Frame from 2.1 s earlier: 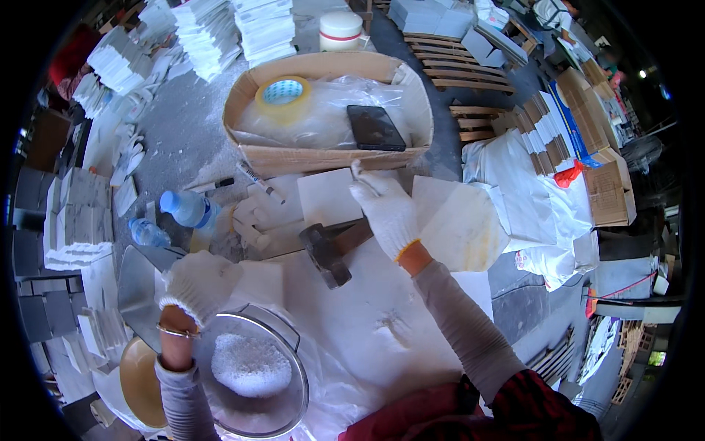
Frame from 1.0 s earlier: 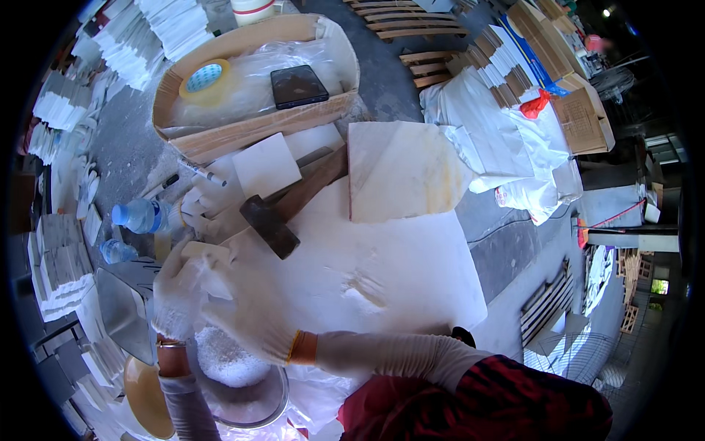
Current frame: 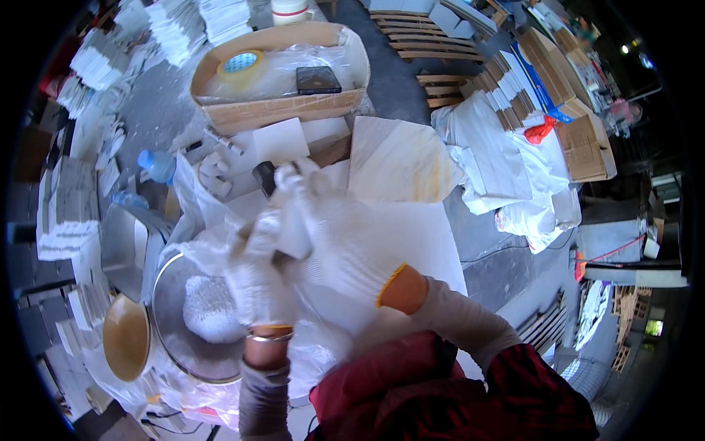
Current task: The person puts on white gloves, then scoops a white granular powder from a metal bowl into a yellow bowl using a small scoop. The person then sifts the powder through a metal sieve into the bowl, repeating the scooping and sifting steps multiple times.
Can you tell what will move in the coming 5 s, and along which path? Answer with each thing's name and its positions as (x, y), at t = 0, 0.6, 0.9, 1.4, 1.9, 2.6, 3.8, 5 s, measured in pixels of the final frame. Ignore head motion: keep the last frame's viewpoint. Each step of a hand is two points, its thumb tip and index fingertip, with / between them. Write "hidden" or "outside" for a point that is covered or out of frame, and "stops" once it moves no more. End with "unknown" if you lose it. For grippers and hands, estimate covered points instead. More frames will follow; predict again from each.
white stone block: (291, 228) (335, 244) (334, 245) (342, 249) (340, 279) (328, 255) (343, 235) (324, 264)
left hand: (263, 220)/(265, 218) (283, 298)/(281, 281) (338, 329)/(328, 317) (332, 335)/(321, 323) stops
right hand: (285, 256)/(294, 172) (337, 254)/(339, 209) (336, 263)/(339, 216) (340, 265)/(343, 214) (344, 290)/(339, 246) (333, 275)/(326, 231) (342, 251)/(338, 209) (325, 275)/(319, 234)

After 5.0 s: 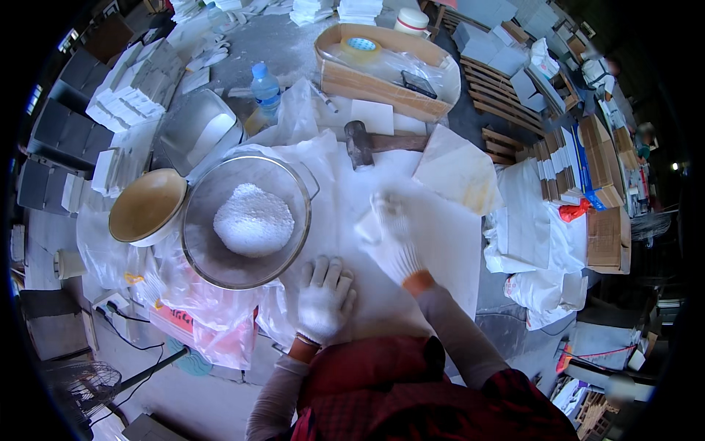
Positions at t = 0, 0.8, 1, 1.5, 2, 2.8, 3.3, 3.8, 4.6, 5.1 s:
white stone block: (371, 226) (371, 219) (385, 192) (378, 223) (382, 214) (376, 211) (374, 268) (380, 260) (390, 252) (384, 245)
right hand: (365, 239)/(379, 198) (367, 236)/(379, 193) (379, 214)/(389, 171) (372, 238)/(382, 201) (375, 231)/(387, 189) (369, 229)/(380, 184) (371, 279)/(373, 243) (372, 266)/(382, 224) (382, 260)/(397, 220) (377, 260)/(388, 219)

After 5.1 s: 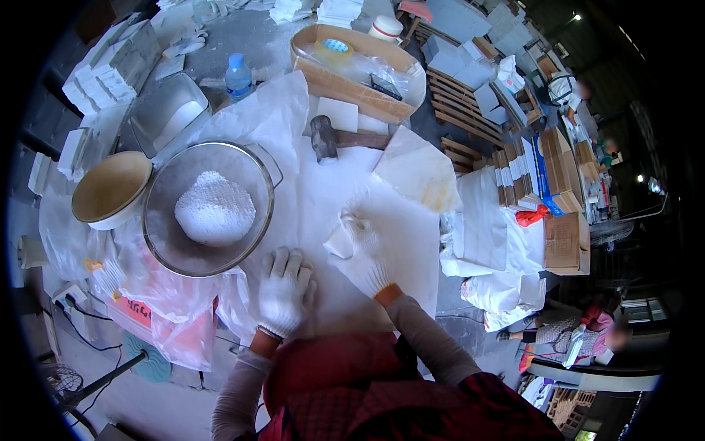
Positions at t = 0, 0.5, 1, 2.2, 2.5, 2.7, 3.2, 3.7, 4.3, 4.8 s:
white stone block: (342, 240) (347, 194) (375, 198) (410, 180) stops
yellow bowl: (111, 187) (111, 187) (111, 187) (111, 187) (106, 190) (97, 199) (92, 188) (89, 201) (75, 201) (78, 207)
left hand: (311, 284)/(307, 270) (310, 283)/(307, 269) (310, 287)/(307, 270) (86, 228)/(85, 248) (78, 199)/(65, 225) (71, 213)/(65, 231) (64, 212)/(69, 226) (61, 211)/(63, 233) (43, 222)/(51, 219) (51, 242)/(54, 230)
right hand: (334, 256)/(345, 214) (336, 212)/(354, 173) (364, 215)/(382, 177) (349, 230)/(336, 225) (355, 202)/(343, 194) (327, 240)/(313, 234) (372, 223)/(358, 211) (337, 256)/(320, 255) (356, 239)/(323, 237) (384, 234)/(345, 233)

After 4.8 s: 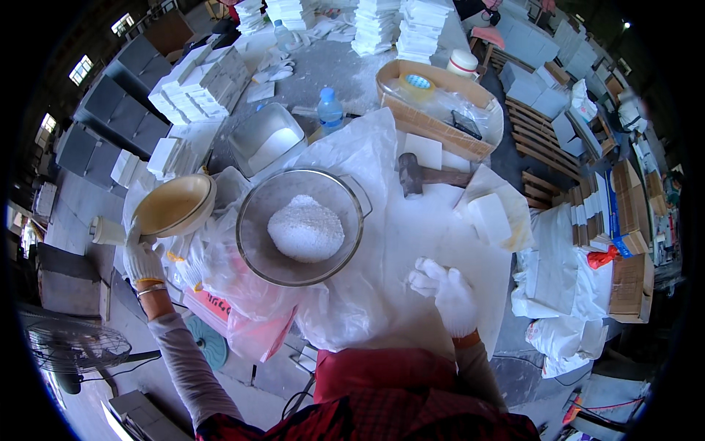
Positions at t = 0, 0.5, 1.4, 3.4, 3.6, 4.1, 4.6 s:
yellow bowl: (173, 205) (187, 204) (487, 303) (503, 300) (504, 301) (489, 285) (473, 288)
left hand: (138, 228)/(142, 219) (136, 242)/(145, 221) (394, 278)/(401, 272) (447, 274)/(442, 243) (448, 297)/(454, 269) (420, 283)/(413, 262) (467, 291)/(460, 269)
right hand: (458, 269)/(425, 263) (446, 272)/(418, 260) (505, 320)/(512, 302) (530, 316)/(528, 304) (530, 317)/(528, 304) (512, 288)/(518, 274) (492, 296)/(500, 283)

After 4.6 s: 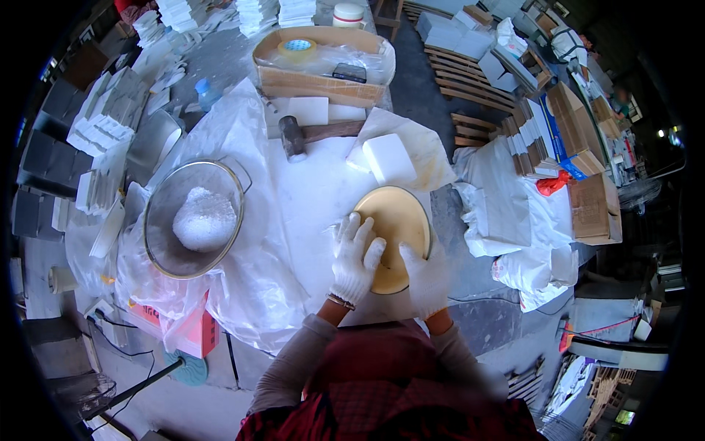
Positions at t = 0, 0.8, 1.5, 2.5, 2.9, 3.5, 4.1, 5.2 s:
yellow bowl: (389, 239) (391, 244) (179, 192) (235, 217) (141, 155) (140, 148) stops
round metal sieve: (194, 218) (194, 218) (194, 218) (194, 218) (194, 218) (194, 218) (203, 219) (237, 218)
translucent plastic sheet: (227, 220) (227, 220) (227, 220) (227, 220) (227, 220) (227, 220) (227, 220) (200, 229)
left hand: (381, 243)/(369, 222) (375, 243)/(365, 223) (232, 307)/(234, 287) (202, 250)/(204, 262) (123, 190)/(130, 195) (124, 192)/(126, 212) (169, 246)/(162, 262) (182, 289)/(164, 273)
right hand: (407, 244)/(417, 228) (415, 251)/(415, 236) (204, 180)/(186, 154) (275, 200)/(270, 186) (285, 192)/(276, 183) (299, 234)/(289, 232) (240, 215)/(255, 232) (277, 209)/(275, 210)

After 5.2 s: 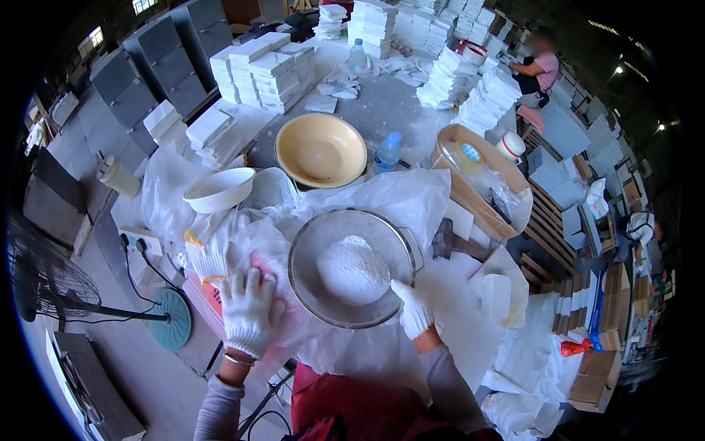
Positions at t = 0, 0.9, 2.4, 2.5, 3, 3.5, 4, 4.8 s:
round metal sieve: (351, 268) (345, 267) (338, 257) (343, 251) (340, 264) (356, 250) (340, 260) (363, 249)
translucent plastic sheet: (336, 268) (354, 275) stops
left hand: (276, 304)/(267, 279) (294, 283)/(277, 289) (292, 273)/(288, 282) (303, 280)/(293, 280) (286, 271)/(284, 287) (305, 269)/(303, 287) (285, 267)/(286, 284) (305, 272)/(302, 285)
right hand: (395, 285)/(388, 281) (388, 286)/(379, 284) (383, 269)/(384, 270) (392, 260)/(387, 265) (385, 270)/(386, 281) (404, 255)/(395, 271) (394, 267)/(391, 280) (411, 252)/(406, 260)

